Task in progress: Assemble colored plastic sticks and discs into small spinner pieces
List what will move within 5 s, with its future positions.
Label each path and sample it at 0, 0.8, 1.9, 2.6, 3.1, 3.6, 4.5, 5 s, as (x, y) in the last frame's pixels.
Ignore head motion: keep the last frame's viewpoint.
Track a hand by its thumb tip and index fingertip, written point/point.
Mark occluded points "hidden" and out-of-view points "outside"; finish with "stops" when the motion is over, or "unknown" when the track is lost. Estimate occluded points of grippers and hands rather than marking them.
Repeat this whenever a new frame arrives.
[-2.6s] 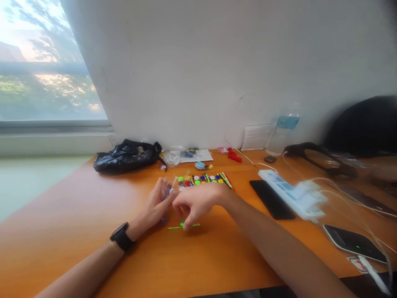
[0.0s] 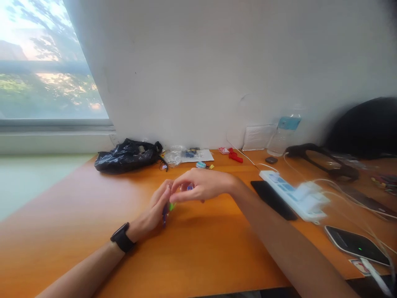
green stick-and-disc spinner: (172, 206) (187, 205) (188, 202) (202, 191) (206, 221) (197, 221) (203, 207) (208, 201)
clear bag of spinners: (168, 209) (180, 208) (183, 206) (197, 188) (200, 226) (190, 220) (195, 208) (200, 202)
left hand: (171, 188)/(177, 194) (183, 199)/(179, 200) (184, 195)/(191, 201) (180, 192)/(187, 190) (190, 206)/(183, 216) (185, 199)/(184, 204) (191, 210)/(192, 201) (191, 214)/(182, 216)
right hand: (178, 200)/(174, 202) (196, 195)/(192, 197) (197, 190)/(194, 192) (206, 179)/(208, 184) (198, 189)/(202, 193) (192, 195)/(195, 194) (197, 186)/(198, 190) (204, 181)/(203, 184)

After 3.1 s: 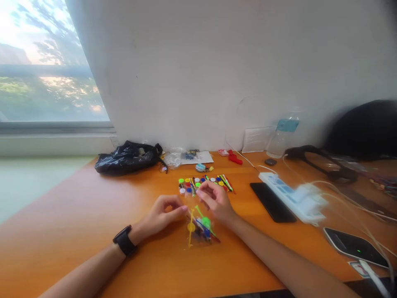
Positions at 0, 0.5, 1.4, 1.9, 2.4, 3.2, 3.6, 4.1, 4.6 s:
green stick-and-disc spinner: (205, 222) (197, 222) (202, 208) (207, 202) (205, 212) (195, 222) stops
clear bag of spinners: (199, 227) (190, 221) (195, 210) (199, 203) (197, 217) (187, 224) stops
left hand: (189, 207)/(183, 217) (185, 200)/(184, 206) (191, 212)/(192, 202) (191, 215)/(182, 218) (189, 206)/(186, 216) (182, 194)/(182, 187) (179, 192)/(180, 193) (176, 193)/(179, 194) (182, 197)/(181, 192)
right hand: (198, 190)/(202, 195) (192, 196)/(195, 195) (197, 187)/(197, 191) (203, 182)/(203, 185) (195, 190)/(196, 195) (194, 191)/(194, 192) (197, 190)/(197, 193) (202, 193)/(196, 197) (190, 199)/(192, 194)

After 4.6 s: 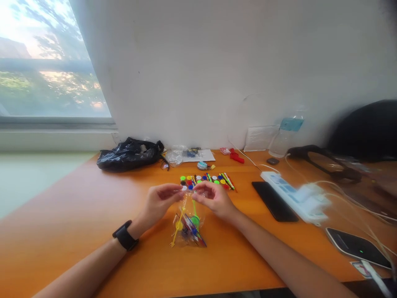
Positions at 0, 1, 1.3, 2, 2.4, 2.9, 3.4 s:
green stick-and-disc spinner: (195, 219) (194, 214) (195, 213) (196, 210) (193, 214) (196, 221) (204, 219)
clear bag of spinners: (189, 222) (189, 216) (190, 216) (191, 215) (187, 219) (190, 227) (198, 226)
left hand: (183, 195)/(182, 190) (182, 192)/(185, 190) (183, 194)/(184, 194) (183, 196)/(185, 195) (186, 198)/(187, 191) (189, 203)/(186, 209) (188, 205)/(185, 210)
right hand: (192, 197)/(193, 192) (201, 192)/(194, 191) (201, 192)/(193, 194) (200, 193)/(192, 193) (192, 197)/(189, 193) (194, 204)/(196, 209) (200, 202)/(206, 206)

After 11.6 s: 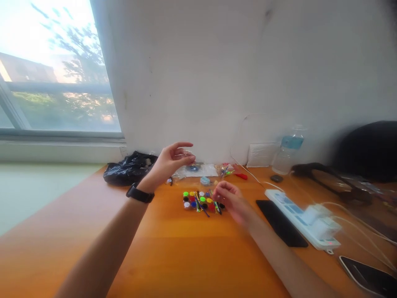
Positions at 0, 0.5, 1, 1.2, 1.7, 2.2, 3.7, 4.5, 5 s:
empty clear plastic bag: (200, 173) (203, 177) (204, 177) (202, 180) (200, 185) (204, 248) (136, 230) (132, 226) (132, 226)
blue plastic stick: (205, 211) (205, 211) (205, 211) (205, 211) (205, 211) (205, 211) (205, 211) (206, 220) (208, 228)
blue plastic disc: (194, 204) (194, 204) (194, 204) (194, 204) (194, 204) (194, 204) (194, 204) (196, 220) (198, 230)
left hand: (196, 158)/(194, 148) (200, 159)/(196, 168) (198, 161)/(194, 172) (200, 164)/(194, 175) (180, 149)/(184, 178) (195, 294)/(204, 245) (133, 238)/(129, 239) (191, 217)/(199, 212) (196, 231)/(198, 232)
right hand: (217, 186)/(218, 190) (218, 187)/(221, 189) (221, 185)/(221, 187) (222, 184)/(222, 187) (217, 192)/(221, 194) (221, 296)/(214, 262) (222, 290)/(210, 245) (212, 241)/(211, 244) (213, 235)/(209, 236)

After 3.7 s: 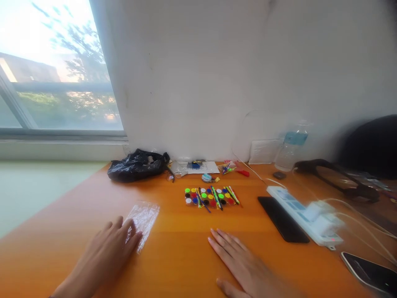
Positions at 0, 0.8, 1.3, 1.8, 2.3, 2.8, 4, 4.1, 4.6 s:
blue plastic stick: (207, 208) (208, 216) (209, 224) (215, 220) (208, 225) (209, 229) (212, 234) (211, 234) (216, 234)
blue plastic disc: (195, 200) (198, 216) (200, 226) (209, 234) stops
left hand: (137, 233)/(133, 234) (193, 213)/(201, 209) (198, 227)/(200, 228) (206, 233)/(211, 231) (203, 226)/(199, 231) (203, 232)/(191, 238) (209, 241)/(208, 242) stops
right hand: (223, 284)/(212, 241) (214, 237)/(213, 240) (214, 231)/(211, 232) (219, 221)/(223, 226) (212, 221)/(212, 224) (214, 226)/(215, 223) (215, 232)/(215, 234) (213, 230)/(214, 234) (211, 219)/(215, 233)

